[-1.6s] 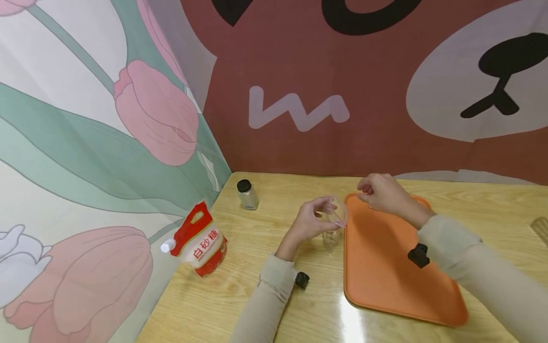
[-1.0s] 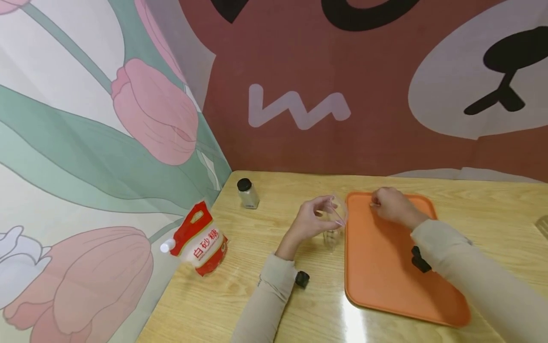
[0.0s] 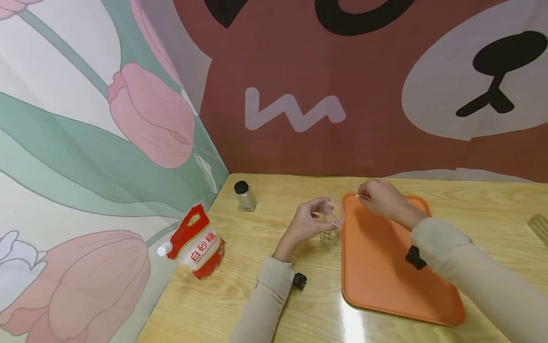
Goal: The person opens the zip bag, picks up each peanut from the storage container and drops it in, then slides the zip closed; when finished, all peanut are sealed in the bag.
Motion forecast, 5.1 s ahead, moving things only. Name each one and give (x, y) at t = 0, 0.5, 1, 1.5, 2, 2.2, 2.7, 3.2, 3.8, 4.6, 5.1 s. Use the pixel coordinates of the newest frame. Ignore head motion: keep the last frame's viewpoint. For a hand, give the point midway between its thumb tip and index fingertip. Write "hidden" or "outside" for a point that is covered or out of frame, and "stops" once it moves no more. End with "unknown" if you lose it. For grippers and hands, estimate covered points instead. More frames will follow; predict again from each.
pale peanut: (358, 196) (333, 196) (330, 201) (331, 203) hidden hidden hidden hidden hidden hidden hidden
pale peanut: hidden hidden hidden hidden hidden (374, 201) (374, 201) (374, 202) (370, 195) (331, 198) (330, 203)
right hand: (361, 198) (339, 200) (334, 205) (333, 206) (355, 192) (367, 191) (375, 202) (376, 204) (371, 197) (336, 202) (337, 204)

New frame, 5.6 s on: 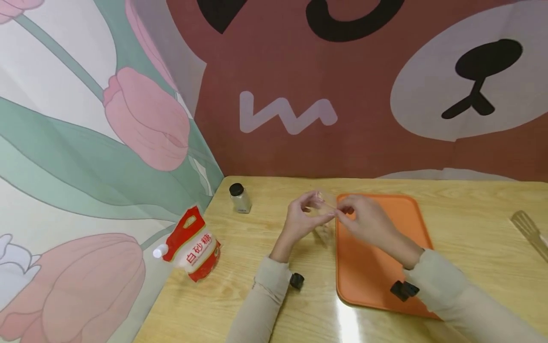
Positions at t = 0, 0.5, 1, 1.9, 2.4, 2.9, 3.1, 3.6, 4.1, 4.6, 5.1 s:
small clear zip bag: (324, 221) (338, 211) (350, 217) (347, 220) stops
left hand: (329, 202) (325, 196) (333, 200) (339, 203) (341, 203) (340, 203) (340, 202) (337, 201) (336, 200) stops
right hand: (337, 215) (361, 199) (378, 201) (345, 205) (342, 207) (343, 207) (347, 207) (351, 205) (354, 204) (357, 204) (363, 203)

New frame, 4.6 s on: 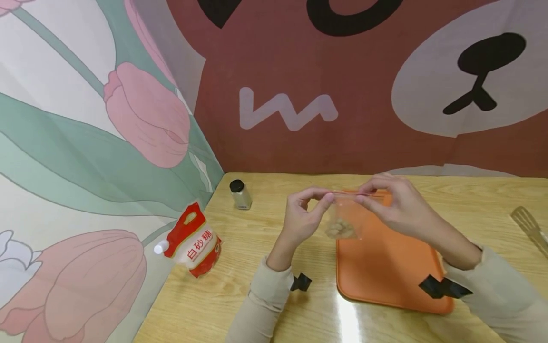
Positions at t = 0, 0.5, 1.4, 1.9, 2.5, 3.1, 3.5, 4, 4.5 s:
small clear zip bag: (344, 217) (343, 216) (348, 215) (345, 217) (346, 219) (358, 220) (342, 219) (306, 243) (309, 231)
left hand: (336, 197) (333, 195) (334, 196) (338, 198) (336, 199) (338, 200) (322, 201) (293, 222) (298, 211)
right hand: (357, 201) (364, 200) (372, 201) (361, 201) (350, 206) (384, 207) (368, 209) (326, 225) (326, 213)

